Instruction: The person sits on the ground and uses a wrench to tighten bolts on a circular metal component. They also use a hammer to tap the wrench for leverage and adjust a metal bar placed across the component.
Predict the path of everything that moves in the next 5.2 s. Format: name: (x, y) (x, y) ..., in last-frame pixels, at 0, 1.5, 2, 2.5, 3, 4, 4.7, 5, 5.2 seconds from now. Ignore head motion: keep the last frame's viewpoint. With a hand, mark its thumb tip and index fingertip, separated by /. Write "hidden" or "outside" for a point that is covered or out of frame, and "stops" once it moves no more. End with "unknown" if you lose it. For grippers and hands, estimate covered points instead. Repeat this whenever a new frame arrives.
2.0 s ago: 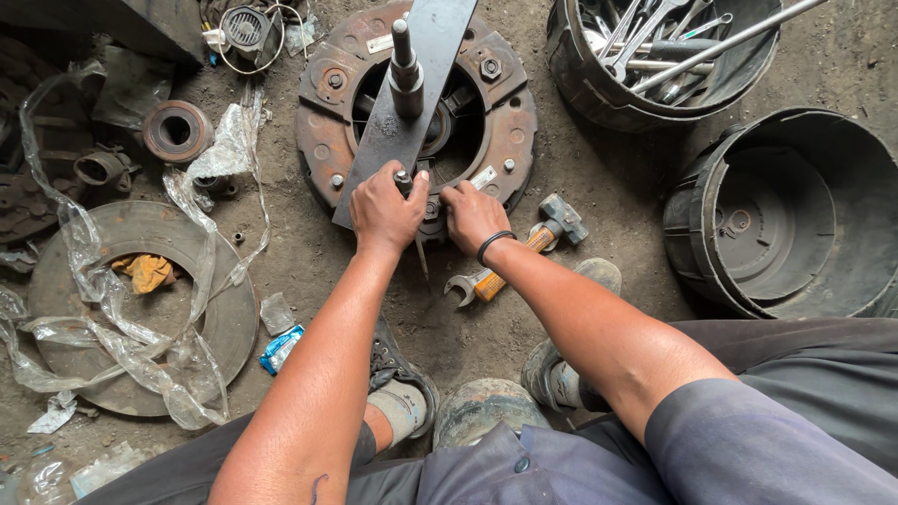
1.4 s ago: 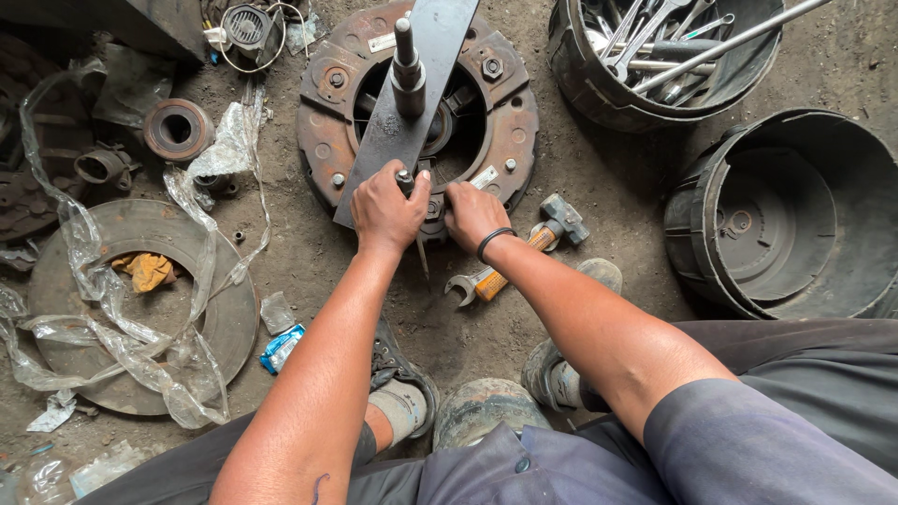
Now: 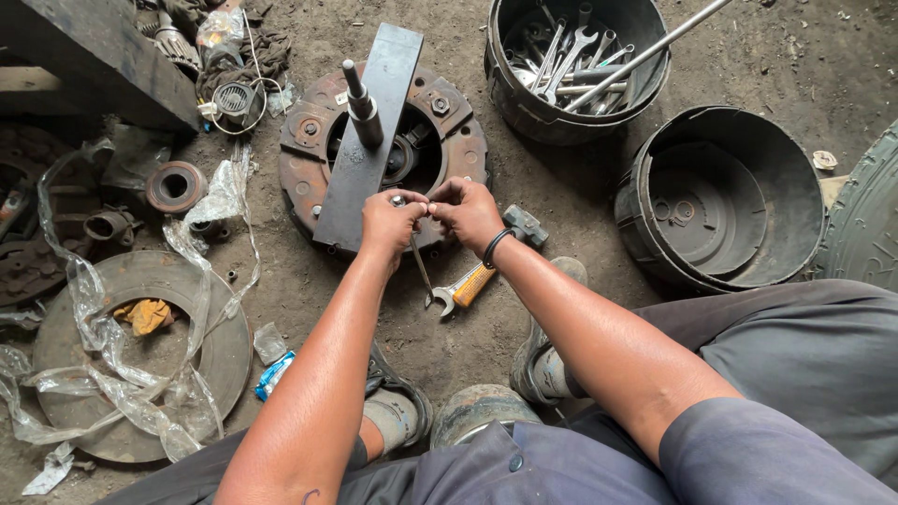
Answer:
green-handled screwdriver: (414, 247) (415, 255) (414, 256) (412, 264) (399, 268) (404, 263) (455, 216) (516, 222) (523, 253)
small metal locking plate: hidden hidden hidden hidden (405, 228) (416, 236) (649, 169) (676, 211) (676, 211)
left hand: (425, 206)/(426, 202) (428, 221)/(431, 215) (417, 211)/(415, 210) (406, 229)/(404, 231) (397, 248)/(385, 232) (416, 231)/(410, 237) (470, 209)/(452, 211) (527, 209)/(514, 206) (543, 243)/(522, 229)
right hand: (430, 205)/(434, 203) (435, 219)/(434, 211) (566, 168)/(566, 164) (595, 180)/(592, 177) (419, 264)/(427, 222) (427, 234)/(432, 231) (668, 169)/(657, 171) (560, 181)/(553, 197) (483, 229)/(491, 243)

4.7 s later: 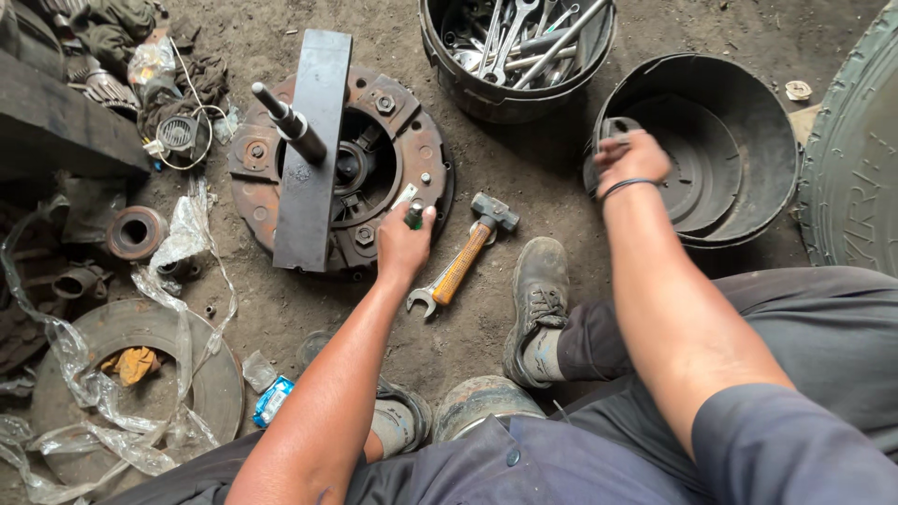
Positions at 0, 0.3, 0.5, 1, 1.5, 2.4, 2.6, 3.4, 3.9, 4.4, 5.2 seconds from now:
steel open-ended wrench: (449, 268) (449, 268) (449, 268) (449, 268) (445, 267) (451, 269) (445, 274) (431, 269) (420, 265) (435, 249) (415, 278)
hammer with orange wooden handle: (471, 250) (471, 250) (471, 250) (471, 250) (471, 250) (478, 267) (485, 264) (518, 249) (464, 253) (465, 259) (485, 269)
green-handled screwdriver: (414, 220) (467, 221) (488, 247) (538, 136) (538, 64) stops
small metal locking plate: (616, 132) (644, 170) stops
left hand: (432, 209)/(416, 213) (483, 202)/(471, 200) (505, 234)/(481, 224) (471, 202)/(456, 200) (428, 306)/(418, 293) (432, 300)/(431, 298) (418, 300)/(417, 299) (409, 299)/(416, 283) (406, 279)/(407, 265) (395, 244)/(401, 254) (393, 250)/(408, 256)
right hand: (635, 129)/(624, 133) (522, 162)/(519, 180) (453, 224)/(463, 237) (502, 138)/(509, 149) (543, 53)/(542, 57) (467, 232)/(500, 224) (470, 240)/(505, 230) (493, 234)/(502, 237) (436, 256)/(448, 245) (439, 248)/(462, 241) (463, 275)/(471, 263)

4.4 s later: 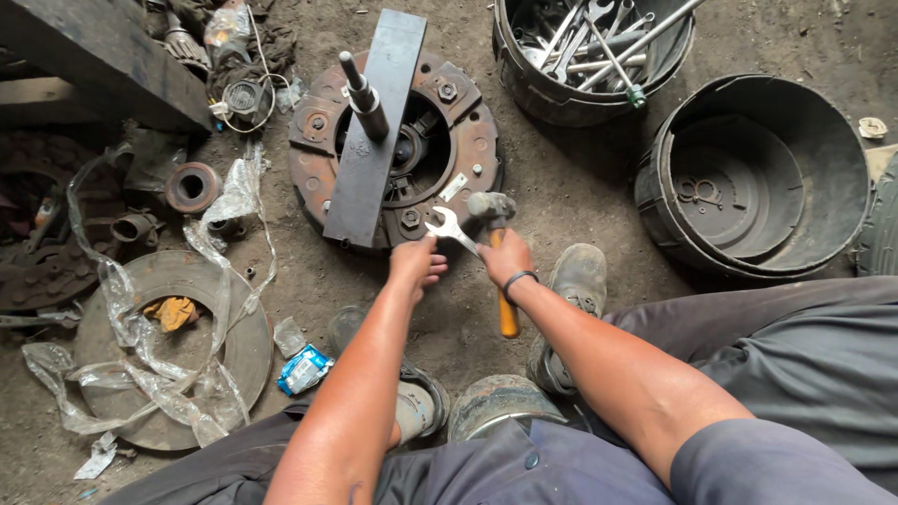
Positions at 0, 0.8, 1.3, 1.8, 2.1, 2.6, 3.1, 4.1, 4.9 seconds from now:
steel open-ended wrench: (474, 247) (449, 272) (448, 268) (437, 265) (439, 265) (455, 251) (461, 247) (446, 275) (423, 278)
hammer with orange wooden handle: (501, 261) (520, 272) (483, 398) (466, 403) (480, 392) (531, 329) (514, 319) (532, 247) (532, 247)
left hand: (434, 236)/(438, 247) (431, 242)/(444, 250) (431, 242)/(441, 250) (421, 240)/(430, 250) (421, 240)/(431, 249) (431, 232)/(443, 238) (433, 232)/(446, 235) (430, 243)/(441, 262) (428, 230)/(413, 233)
right hand: (478, 247)/(500, 243) (501, 276)/(510, 266) (467, 410)/(473, 397) (442, 399)/(443, 396) (464, 391)/(473, 389) (514, 322)/(509, 318) (510, 322)/(510, 314) (445, 283)/(456, 283) (409, 296)/(418, 288)

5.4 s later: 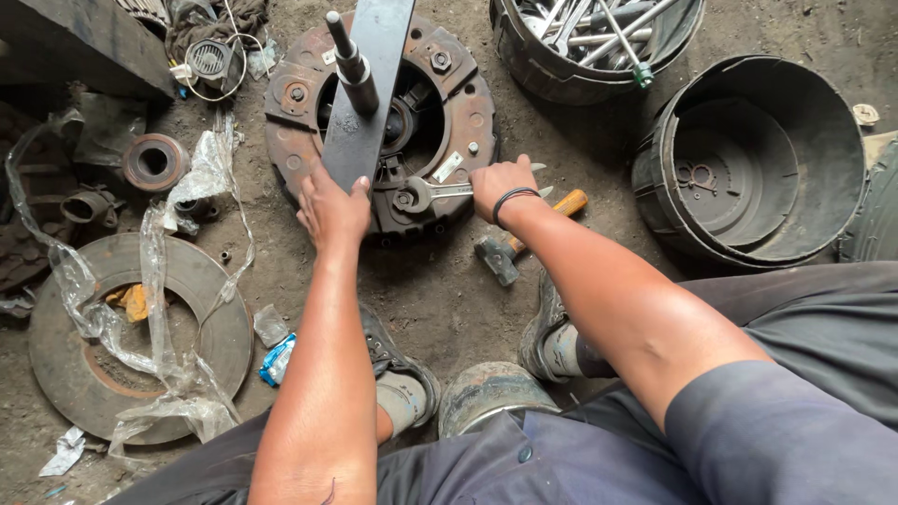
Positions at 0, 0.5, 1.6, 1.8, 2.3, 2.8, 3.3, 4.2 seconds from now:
steel open-ended wrench: (471, 188) (438, 271) (450, 267) (406, 287) (390, 278) (388, 257) (513, 179) (470, 195)
right hand: (488, 194)/(483, 196) (430, 292)/(433, 287) (442, 285)/(451, 280) (397, 286)/(399, 287) (386, 272)/(384, 275) (379, 253)/(378, 257) (500, 199)/(507, 186) (460, 201)/(464, 197)

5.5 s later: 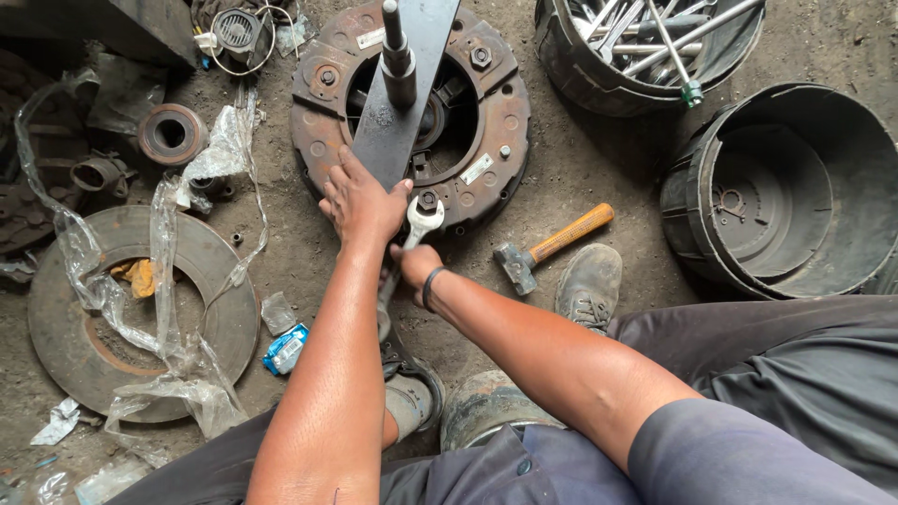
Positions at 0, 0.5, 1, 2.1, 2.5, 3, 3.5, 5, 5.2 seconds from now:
steel open-ended wrench: (401, 262) (460, 252) (481, 246) (499, 174) (456, 279) (416, 272) (515, 218) (465, 264) (461, 268)
right hand: (389, 243)/(387, 255) (437, 251)/(458, 250) (457, 246)/(466, 245) (490, 181)/(487, 182) (437, 275)/(444, 277) (410, 249)/(410, 256) (491, 225)/(503, 217) (446, 259)/(456, 264) (440, 253)/(448, 258)

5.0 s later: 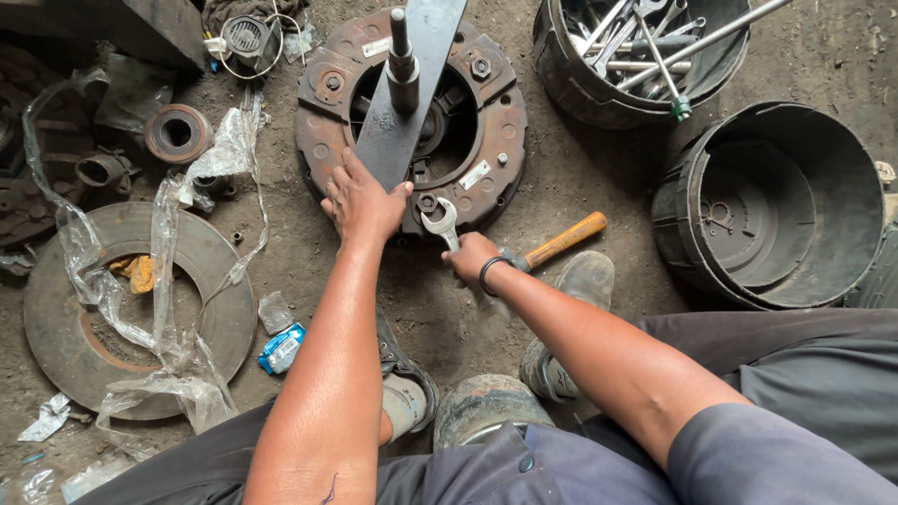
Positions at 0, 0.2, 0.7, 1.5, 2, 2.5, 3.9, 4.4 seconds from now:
steel open-ended wrench: (462, 262) (457, 265) (541, 176) (473, 252) (504, 263) (475, 253) stops
right hand: (442, 257)/(452, 262) (436, 250)/(445, 257) (515, 192)/(519, 184) (443, 248)/(453, 242) (493, 268)/(488, 266) (433, 223)/(449, 208) (423, 214)/(437, 190) (426, 210)/(437, 190)

